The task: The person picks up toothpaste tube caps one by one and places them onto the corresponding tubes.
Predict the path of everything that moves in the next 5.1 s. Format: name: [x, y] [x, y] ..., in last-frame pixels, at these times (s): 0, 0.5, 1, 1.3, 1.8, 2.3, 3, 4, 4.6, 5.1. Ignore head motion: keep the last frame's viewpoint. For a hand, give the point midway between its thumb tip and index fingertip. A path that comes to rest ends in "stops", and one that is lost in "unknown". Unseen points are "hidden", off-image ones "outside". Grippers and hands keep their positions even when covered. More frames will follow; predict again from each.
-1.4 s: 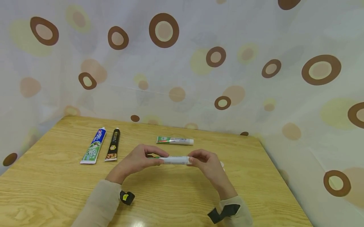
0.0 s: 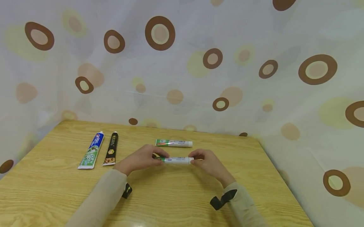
green and white toothpaste tube: [172, 160] [172, 155] [173, 152] [172, 151] [171, 152] stops
white toothpaste cap: [191, 160] [190, 155] stops
left hand: [172, 159] [171, 155] [172, 152] [172, 152] [173, 153] [171, 152] [154, 143] [122, 143] [124, 150] [122, 149]
right hand: [193, 158] [193, 153] [192, 150] [192, 149] [192, 150] [192, 149] [213, 149] [223, 158] [221, 162] [221, 162]

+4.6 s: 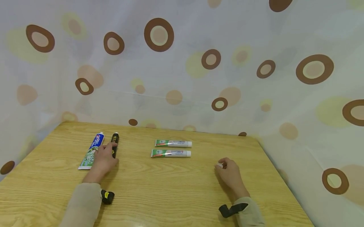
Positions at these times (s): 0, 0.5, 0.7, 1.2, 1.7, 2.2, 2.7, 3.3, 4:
black toothpaste tube: [114, 148] [114, 149] [115, 149] [115, 148] [120, 150] [120, 148] [129, 144] [139, 146] [156, 152]
white toothpaste cap: [220, 165] [221, 165] [220, 165] [221, 164] [221, 164] [221, 161] [217, 158] [199, 153] [187, 155]
left hand: [124, 150] [122, 149] [123, 149] [125, 145] [128, 149] [128, 146] [136, 144] [145, 146] [159, 152]
right hand: [220, 162] [221, 161] [221, 161] [221, 160] [221, 160] [222, 156] [218, 154] [201, 150] [190, 151]

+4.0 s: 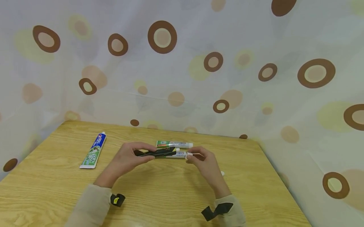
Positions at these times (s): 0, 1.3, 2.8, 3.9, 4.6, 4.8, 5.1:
black toothpaste tube: [158, 153] [163, 160] stops
left hand: [161, 152] [166, 158] stops

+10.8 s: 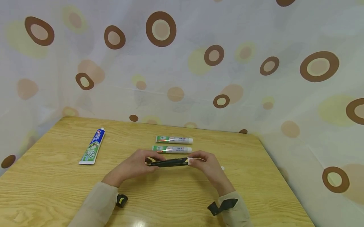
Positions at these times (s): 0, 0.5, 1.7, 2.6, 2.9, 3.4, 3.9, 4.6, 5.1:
blue and green toothpaste tube: [93, 147] [93, 147] [93, 147] [93, 147] [93, 147] [95, 143] [94, 145] [100, 148] [103, 148]
left hand: [168, 162] [170, 162] [168, 161] [141, 141] [130, 137] [110, 136] [105, 144] [112, 145] [113, 144]
right hand: [193, 156] [195, 158] [197, 156] [221, 148] [224, 149] [223, 154] [221, 159] [220, 164] [222, 166]

